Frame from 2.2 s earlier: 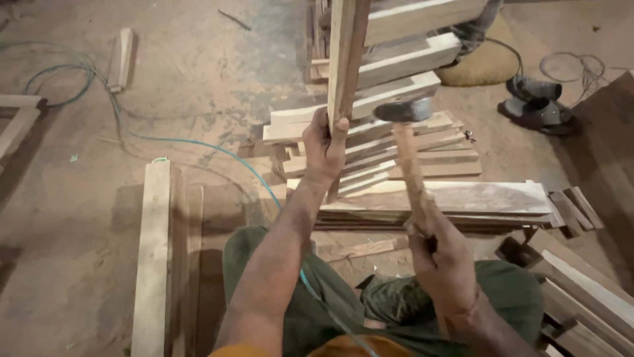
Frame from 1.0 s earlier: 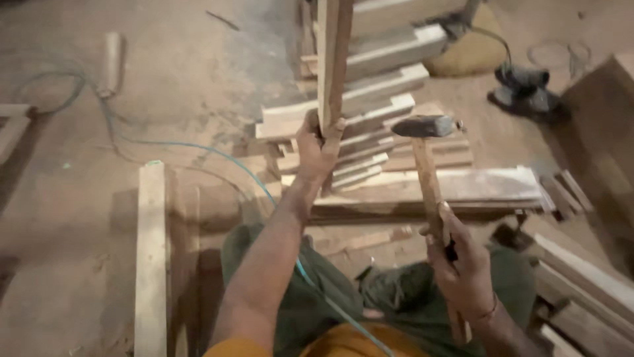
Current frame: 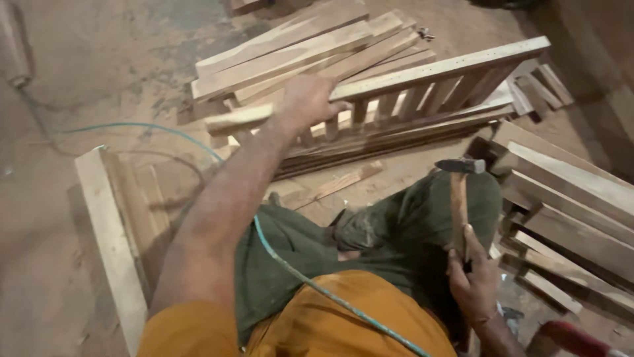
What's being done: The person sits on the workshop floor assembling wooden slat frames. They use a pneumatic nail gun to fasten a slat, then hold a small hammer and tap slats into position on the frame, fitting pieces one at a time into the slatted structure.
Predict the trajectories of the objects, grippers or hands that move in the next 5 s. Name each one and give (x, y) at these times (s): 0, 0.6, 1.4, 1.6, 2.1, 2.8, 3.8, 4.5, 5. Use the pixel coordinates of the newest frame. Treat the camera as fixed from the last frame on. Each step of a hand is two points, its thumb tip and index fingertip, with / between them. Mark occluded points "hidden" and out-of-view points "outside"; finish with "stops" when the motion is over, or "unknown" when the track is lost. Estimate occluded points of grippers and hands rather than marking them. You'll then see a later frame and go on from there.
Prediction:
small hammer with wooden handle: (460, 223) (455, 211) (425, 208) (383, 170) (316, 98) (324, 139) (369, 239) (377, 243) (377, 243)
slatted wooden frame: (381, 99) (363, 109) (358, 104) (357, 102) (356, 103) (370, 103) (368, 102) (383, 141) (373, 119)
left hand: (348, 110)/(329, 94) (308, 124)/(297, 110) (268, 126)/(262, 105) (272, 121)/(265, 100) (274, 121)/(264, 106) (272, 122)/(266, 108) (275, 105)/(257, 95) (273, 185)/(278, 157) (277, 164)/(274, 132)
right hand: (452, 252)/(466, 226) (454, 246)/(471, 216) (432, 228)/(432, 223) (400, 184)/(399, 180) (355, 114)/(353, 119) (347, 141)/(351, 151) (365, 230)/(365, 231) (473, 127)/(466, 131) (437, 108)/(434, 110)

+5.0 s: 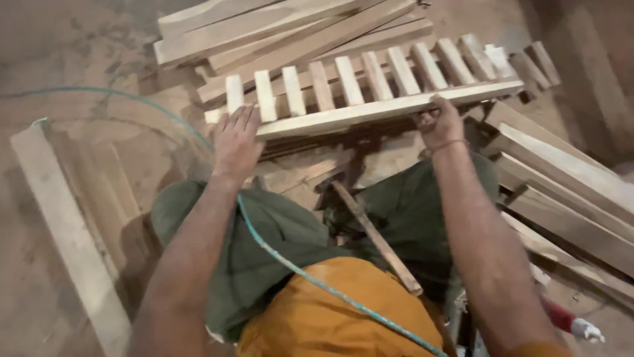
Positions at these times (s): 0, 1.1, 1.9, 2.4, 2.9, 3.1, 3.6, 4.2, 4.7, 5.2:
small hammer with wooden handle: (371, 230) (371, 230) (371, 230) (360, 219) (381, 222) (377, 187) (411, 156) (377, 174) (313, 185) (356, 190)
slatted wooden frame: (367, 94) (338, 94) (232, 134) stops
brown wooden spacer stick: (317, 170) (325, 162) (258, 69) (250, 63) (265, 58) (265, 62) (267, 59) (244, 58) (207, 62) (225, 77)
left hand: (261, 143)/(257, 107) (212, 143)/(200, 136) (279, 51)/(271, 41) (253, 11)/(266, 33) (306, 39)/(305, 48) (308, 37)/(298, 52) (315, 37)/(299, 47) (292, 30)/(281, 38) (253, 38)/(247, 43) (258, 26)/(261, 37)
right hand: (436, 86)/(431, 87) (331, 164)/(328, 159) (298, 124)/(302, 106) (354, 227)/(359, 211) (375, 219)/(373, 200) (380, 189)/(368, 180) (413, 145)/(402, 144) (379, 154)/(372, 162) (311, 173)/(307, 180) (356, 183)/(349, 189)

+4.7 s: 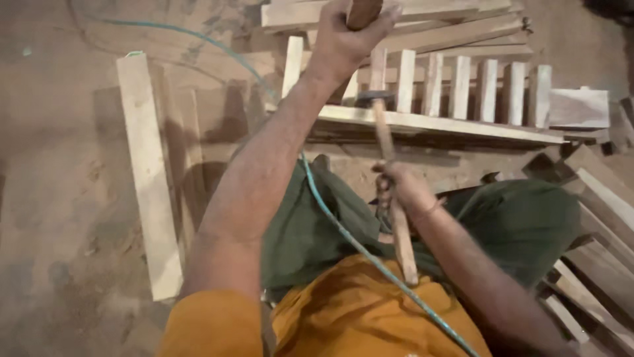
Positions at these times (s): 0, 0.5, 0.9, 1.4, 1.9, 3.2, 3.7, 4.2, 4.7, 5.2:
small hammer with wooden handle: (392, 178) (432, 195) (432, 194) (471, 189) (392, 177) (470, 200) (398, 189) (456, 209) (470, 205) (538, 192)
brown wooden spacer stick: (357, 30) (364, 49) (375, 48) (388, 48) (369, 37) (411, 55) (393, 46) (395, 41) (400, 44) (422, 54)
left hand: (398, 19)/(385, 24) (405, 8)/(399, 20) (415, 15)/(399, 33) (434, 35)/(425, 27) (406, 25)/(389, 33) (451, 47)/(442, 34) (434, 32)/(411, 45) (436, 21)/(395, 32) (447, 28)/(432, 38) (464, 49)/(444, 57)
right hand: (384, 168)/(376, 173) (426, 189)/(415, 194) (425, 191)/(414, 195) (478, 173)/(464, 179) (388, 166)/(381, 174) (469, 188)/(452, 194) (397, 171)/(391, 178) (448, 189)/(439, 196) (460, 193)/(449, 197) (529, 183)/(513, 189)

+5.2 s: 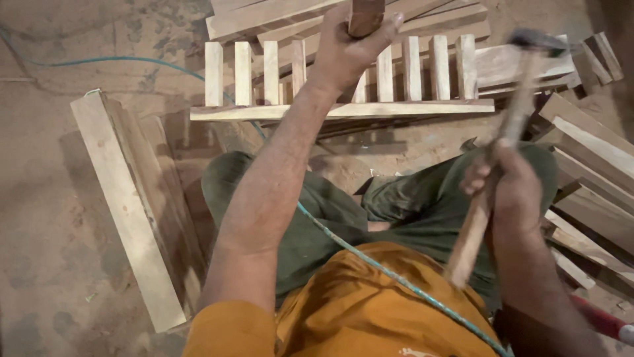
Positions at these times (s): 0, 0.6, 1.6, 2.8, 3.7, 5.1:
small hammer with wooden handle: (500, 154) (430, 178) (489, 177) (440, 205) (426, 215) (400, 208)
slatted wooden frame: (343, 86) (343, 86) (343, 86) (343, 86) (343, 86) (314, 75)
brown wooden spacer stick: (361, 38) (325, 28) (384, 40) (365, 31) (356, 21) (382, 143)
left hand: (399, 25)/(383, 36) (359, 10)/(348, 30) (425, 29)/(408, 37) (395, 13)/(384, 26) (398, 9)/(383, 22) (199, 83)/(191, 95)
right hand: (497, 144)/(483, 153) (420, 159)/(415, 170) (487, 165)/(469, 170) (432, 185)/(422, 195) (414, 199)/(408, 206) (426, 83)/(423, 95)

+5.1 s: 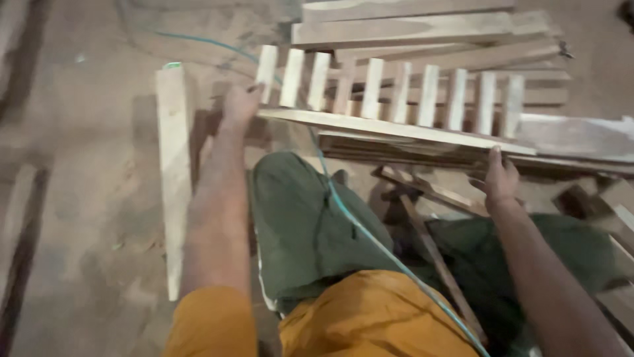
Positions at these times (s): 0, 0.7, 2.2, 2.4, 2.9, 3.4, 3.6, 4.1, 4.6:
small hammer with wooden handle: (434, 253) (434, 253) (423, 196) (441, 179) (438, 221) (441, 232) (438, 196) (418, 197) (418, 192)
slatted wooden frame: (388, 104) (487, 120) stops
left hand: (273, 82)/(262, 90) (360, 120)/(352, 110) (377, 104)/(362, 80) (377, 103)/(362, 79) (345, 73)/(344, 71) (372, 99)/(361, 79) (395, 95)/(383, 71) (396, 100)/(389, 78) (395, 100)/(381, 60)
right hand: (495, 139)/(485, 148) (552, 143)/(557, 153) (419, 189)/(420, 159) (429, 184)/(435, 157) (426, 218)/(434, 187) (435, 224)/(438, 199) (433, 186)/(442, 161) (414, 185)/(424, 162) (416, 184)/(432, 162)

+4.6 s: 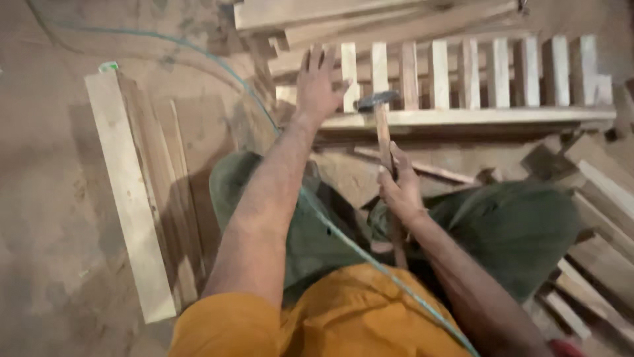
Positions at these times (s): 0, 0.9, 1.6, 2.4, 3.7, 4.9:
small hammer with wooden handle: (388, 174) (399, 228) (398, 235) stops
brown wooden spacer stick: (416, 166) (416, 166) (410, 164) (318, 48) (362, 51) (409, 41)
left hand: (354, 78)/(334, 36) (330, 71)/(309, 45) (308, 104)/(293, 91) (343, 4)/(333, 9) (391, 25)/(381, 17) (434, 26)/(429, 18)
right hand: (387, 165)/(400, 139) (381, 208)/(380, 193) (409, 158)/(407, 158) (399, 153)/(406, 139) (397, 201)/(402, 191) (391, 203)/(397, 194)

